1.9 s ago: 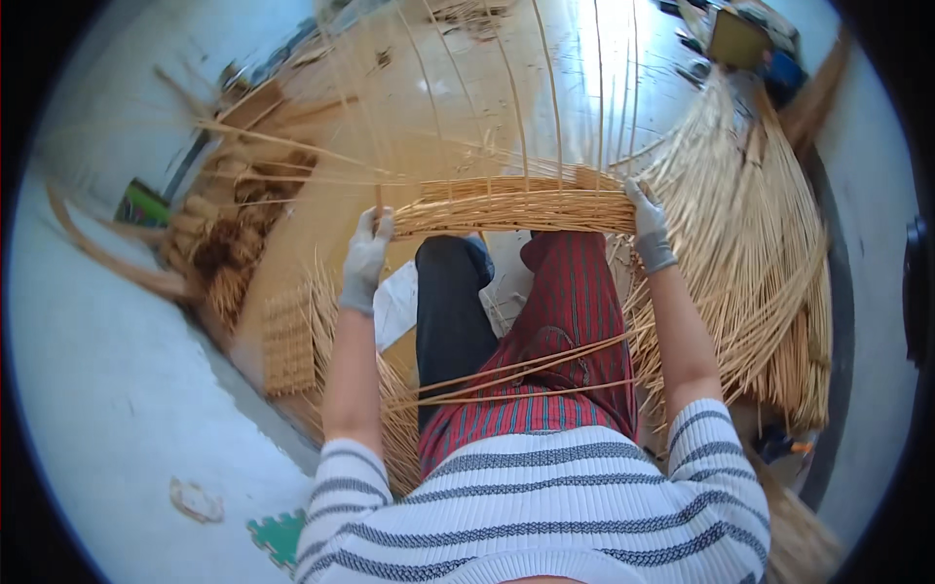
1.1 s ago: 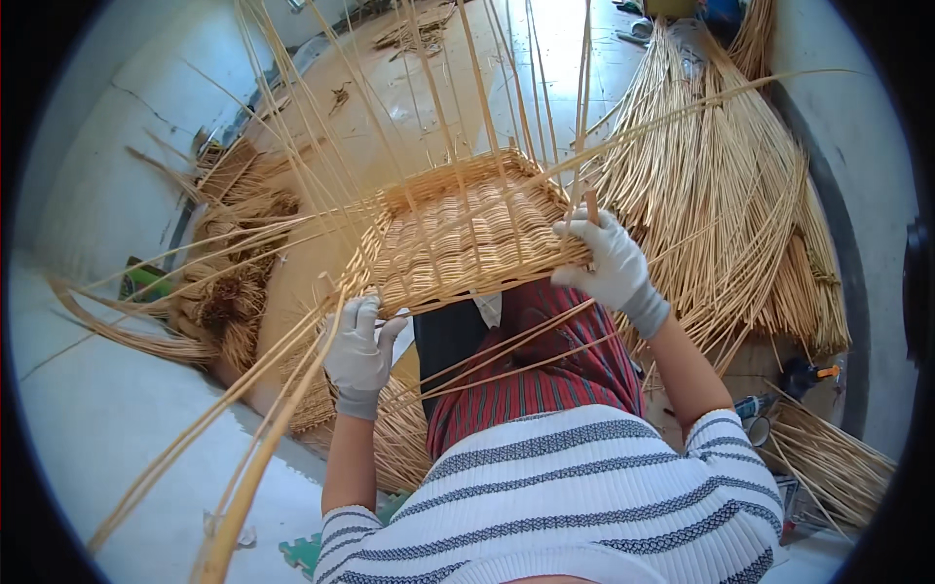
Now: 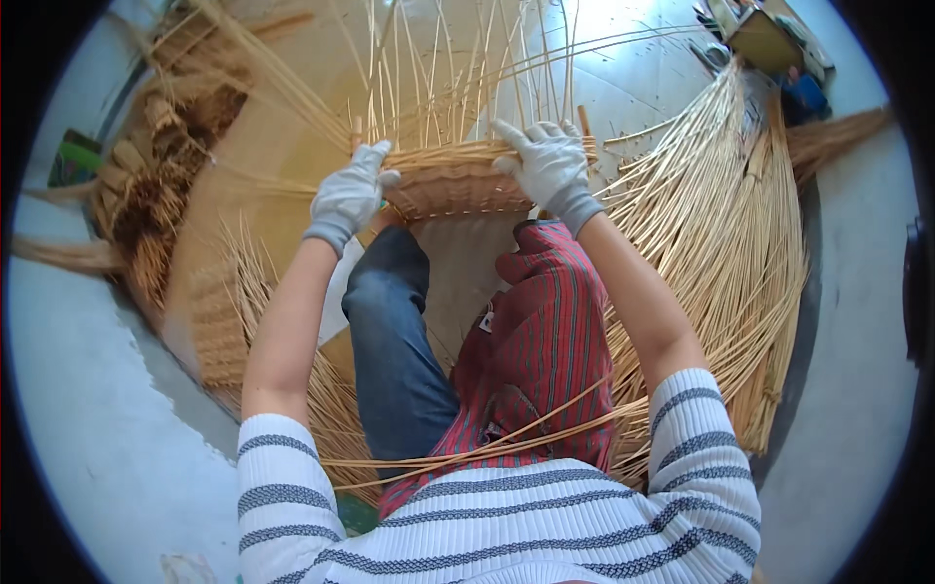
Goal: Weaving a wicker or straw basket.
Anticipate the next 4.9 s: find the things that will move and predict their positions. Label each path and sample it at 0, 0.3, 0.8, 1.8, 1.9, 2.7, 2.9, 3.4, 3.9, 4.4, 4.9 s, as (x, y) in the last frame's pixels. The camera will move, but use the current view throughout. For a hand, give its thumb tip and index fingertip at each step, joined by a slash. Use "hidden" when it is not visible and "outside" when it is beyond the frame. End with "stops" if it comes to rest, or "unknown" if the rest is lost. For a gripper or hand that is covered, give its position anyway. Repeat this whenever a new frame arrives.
partly woven rectangular wicker basket: (465, 178) (456, 169) (462, 218) (473, 222) (469, 221) (464, 219) (491, 226) (465, 221) (450, 241) (481, 238) (481, 238)
single long wicker strand: hidden hidden hidden hidden hidden hidden hidden hidden hidden (487, 440) (586, 280)
left hand: (393, 175)/(381, 146) (387, 155)/(373, 147) (404, 236)/(383, 215) (448, 227)/(422, 181) (427, 188)/(387, 158) (555, 226)/(560, 205) (551, 178)/(575, 166) (353, 131)/(348, 124) (409, 89)/(423, 63) (493, 409)/(510, 378) (498, 308)/(504, 298)
right hand: (498, 162)/(501, 120) (502, 143)/(500, 122) (507, 230)/(505, 201) (498, 239)/(506, 214) (496, 210)/(505, 185) (590, 169)/(591, 171) (576, 193)/(576, 189) (570, 209)/(571, 211) (554, 237)/(570, 207) (494, 448)/(500, 437) (643, 302)/(649, 273)

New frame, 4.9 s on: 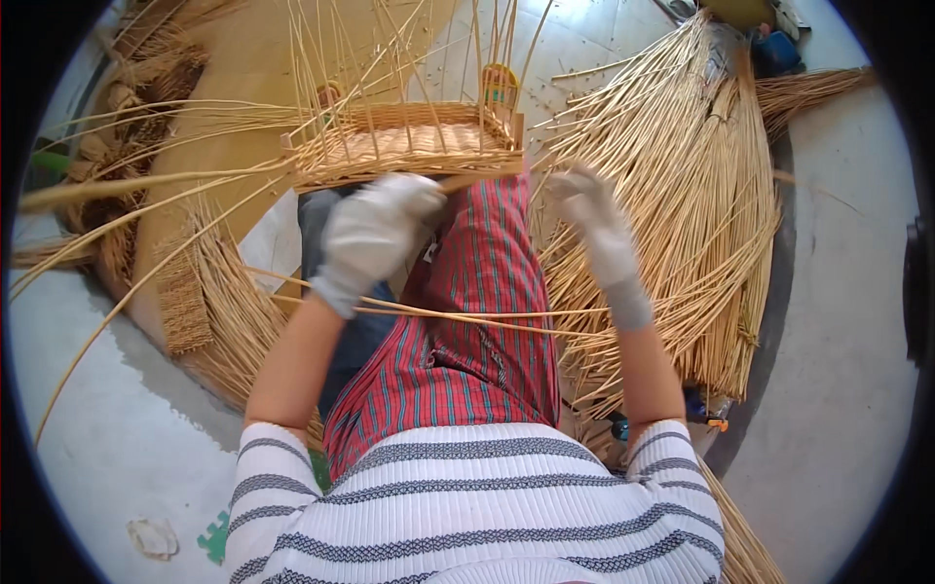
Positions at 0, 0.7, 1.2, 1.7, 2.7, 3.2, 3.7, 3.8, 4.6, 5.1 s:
partly woven rectangular wicker basket: (406, 147) (406, 147) (402, 143) (410, 144) (403, 154) (396, 153) (392, 153) (402, 148) (426, 139) (410, 141)
single long wicker strand: (511, 174) (613, 169) (621, 163) (575, 116) (567, 129) (594, 144) (477, 147) (496, 165) (637, 85) (600, 198)
left hand: (418, 205)/(425, 196) (477, 210)/(482, 203) (484, 140)/(486, 151) (496, 146)/(491, 155) (512, 186)/(508, 123) (517, 181)/(516, 120) (492, 145)/(495, 134) (511, 155)/(508, 130) (498, 181)/(476, 135) (555, 204)/(559, 190)
right hand: (580, 199)/(585, 169) (560, 158)/(561, 155) (576, 155)/(585, 153) (561, 120)/(569, 108) (566, 130)/(544, 129) (607, 144)/(580, 141) (458, 157)/(447, 144) (495, 131)/(492, 110) (606, 82)/(600, 81) (612, 199)/(587, 184)

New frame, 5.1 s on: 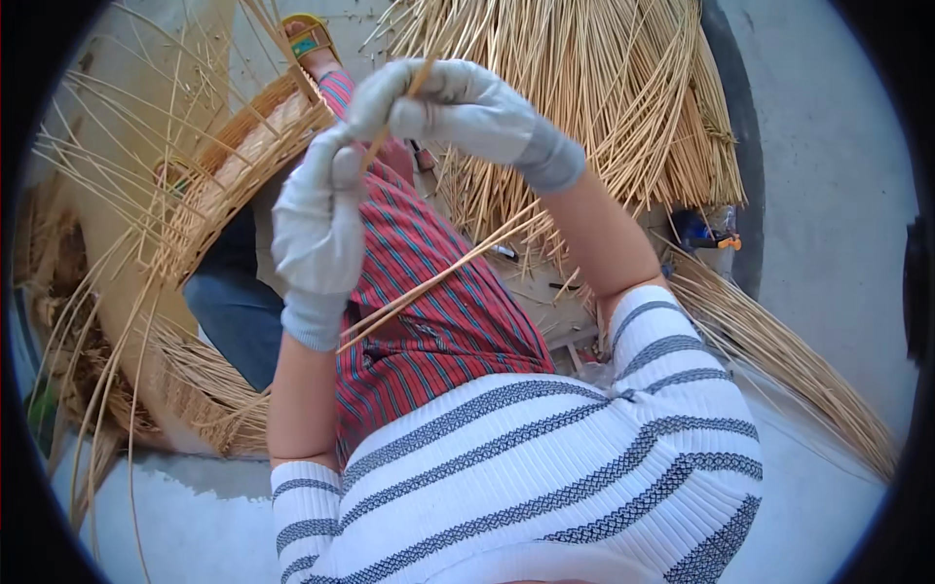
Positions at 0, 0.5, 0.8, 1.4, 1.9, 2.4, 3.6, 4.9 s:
partly woven rectangular wicker basket: (234, 172) (234, 172) (234, 172) (234, 172) (234, 172) (234, 172) (234, 174) (253, 164)
single long wicker strand: (402, 105) (231, 242) (288, 182) (367, 191) (402, 194) (430, 301) (424, 311) hidden
single long wicker strand: hidden hidden hidden hidden (561, 105) (411, 61) (380, 69) (308, 82)
left hand: (347, 156)/(351, 133) (232, 377)/(225, 363) (229, 366)/(215, 341) (290, 341)/(288, 317) (316, 341)/(317, 306) (363, 356)/(367, 338) (343, 111)/(289, 65) (231, 136)/(239, 132)
right hand: (400, 104)/(363, 109) (544, 173)/(542, 174) (524, 165)/(524, 152) (562, 141)/(567, 140) (586, 41)/(582, 41) (459, 28)/(462, 18) (405, 33)/(395, 33) (309, 115)/(329, 89)

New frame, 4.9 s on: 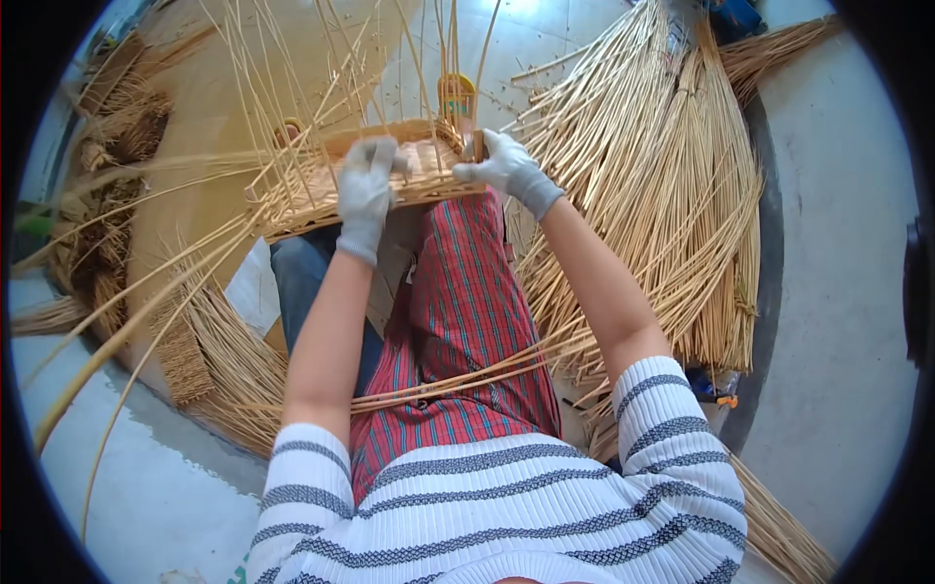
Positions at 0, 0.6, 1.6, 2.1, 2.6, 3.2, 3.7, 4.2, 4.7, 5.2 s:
small bunch of wicker strands: (453, 384) (453, 384) (469, 345) (428, 257) (415, 274) (423, 273) (437, 273) (444, 268) (449, 248) (462, 244)
left hand: (383, 144)/(386, 145) (365, 242)/(372, 217) (390, 427)/(370, 348) (416, 328)/(418, 302) (410, 333)/(409, 310) (418, 329)/(417, 306) (428, 327)/(428, 305) (432, 326)/(432, 303) (429, 323)/(427, 286) (435, 325)/(434, 290)
right hand: (447, 166)/(466, 154) (455, 136)/(477, 126) (433, 426)/(428, 423) (582, 294)/(587, 285) (607, 281)/(607, 278) (631, 286)/(633, 286) (611, 295)/(610, 297) (596, 292)/(598, 290) (659, 328)/(671, 319) (669, 329)/(666, 330)

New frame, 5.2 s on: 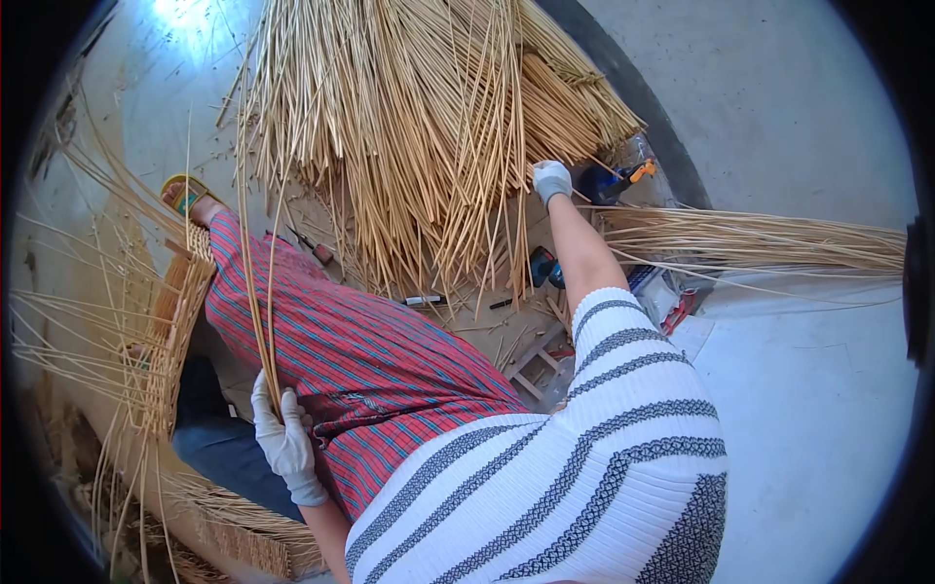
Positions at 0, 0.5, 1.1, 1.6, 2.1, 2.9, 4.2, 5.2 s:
partly woven rectangular wicker basket: (172, 333) (172, 333) (172, 333) (172, 333) (172, 333) (172, 333) (171, 354) (171, 347)
small bunch of wicker strands: (260, 307) (262, 298) (266, 302) (268, 323) (316, 385) (278, 508) stops
single long wicker strand: hidden hidden (585, 154) (543, 178) (373, 338) (215, 190) (139, 253) (160, 231)
left hand: (288, 392)/(266, 368) (288, 390)/(268, 367) (289, 385)/(268, 361) (296, 384)/(275, 363) (333, 398)/(319, 375) (281, 410)/(277, 397) (180, 297)/(192, 298) (212, 395)/(210, 377)
right hand: (534, 163)/(534, 166) (553, 158)/(565, 152) (574, 164)/(578, 163) (551, 167)/(532, 182) (455, 309)/(438, 304) (198, 236)/(206, 235) (146, 296)/(118, 267) (321, 414)/(321, 402)

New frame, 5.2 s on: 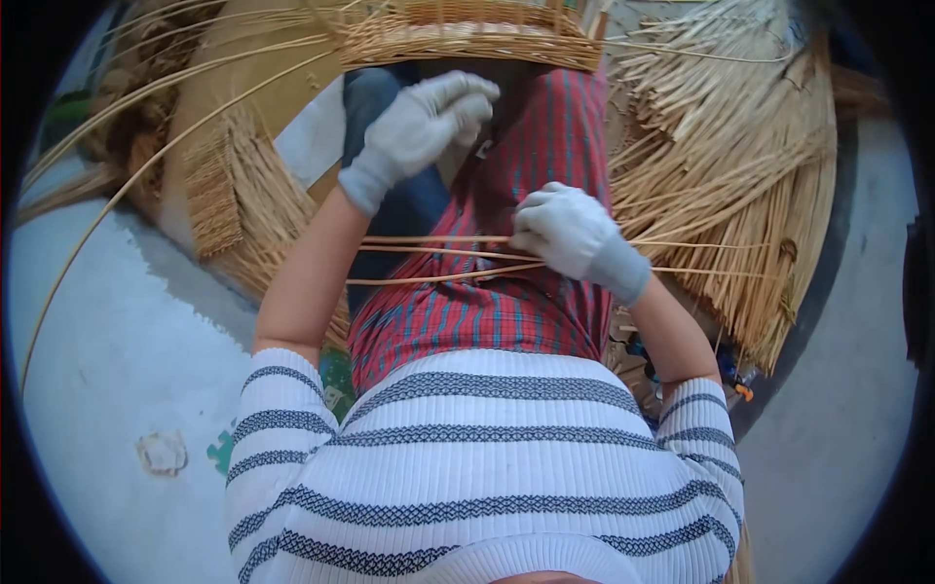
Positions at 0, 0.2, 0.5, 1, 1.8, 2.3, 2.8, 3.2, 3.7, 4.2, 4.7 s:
single long wicker strand: (504, 239) (502, 116) (621, 86) (642, 47) outside (649, 36) (655, 31) (627, 21) (716, 45) stops
single long wicker strand: hidden hidden hidden hidden hidden hidden hidden hidden (493, 147) (568, 48) (625, 85)
left hand: (482, 108)/(492, 97) (384, 145)/(385, 140) (465, 139)/(480, 148) (431, 58)/(443, 2) (494, 35)/(487, 46) (517, 27)/(493, 39) (576, 44)/(572, 51) (572, 41)/(561, 44) (399, 157)/(400, 143) (416, 89)/(424, 88) (470, 29)/(442, 4)
right hand: (521, 238)/(525, 230) (637, 119)/(643, 107) (555, 112)/(550, 83) (634, 54)/(634, 54) outside (638, 43)/(630, 40) (645, 37)/(658, 33) (628, 42)/(646, 37) (571, 150)/(561, 147) (600, 41)/(602, 37) (590, 73)/(602, 69)

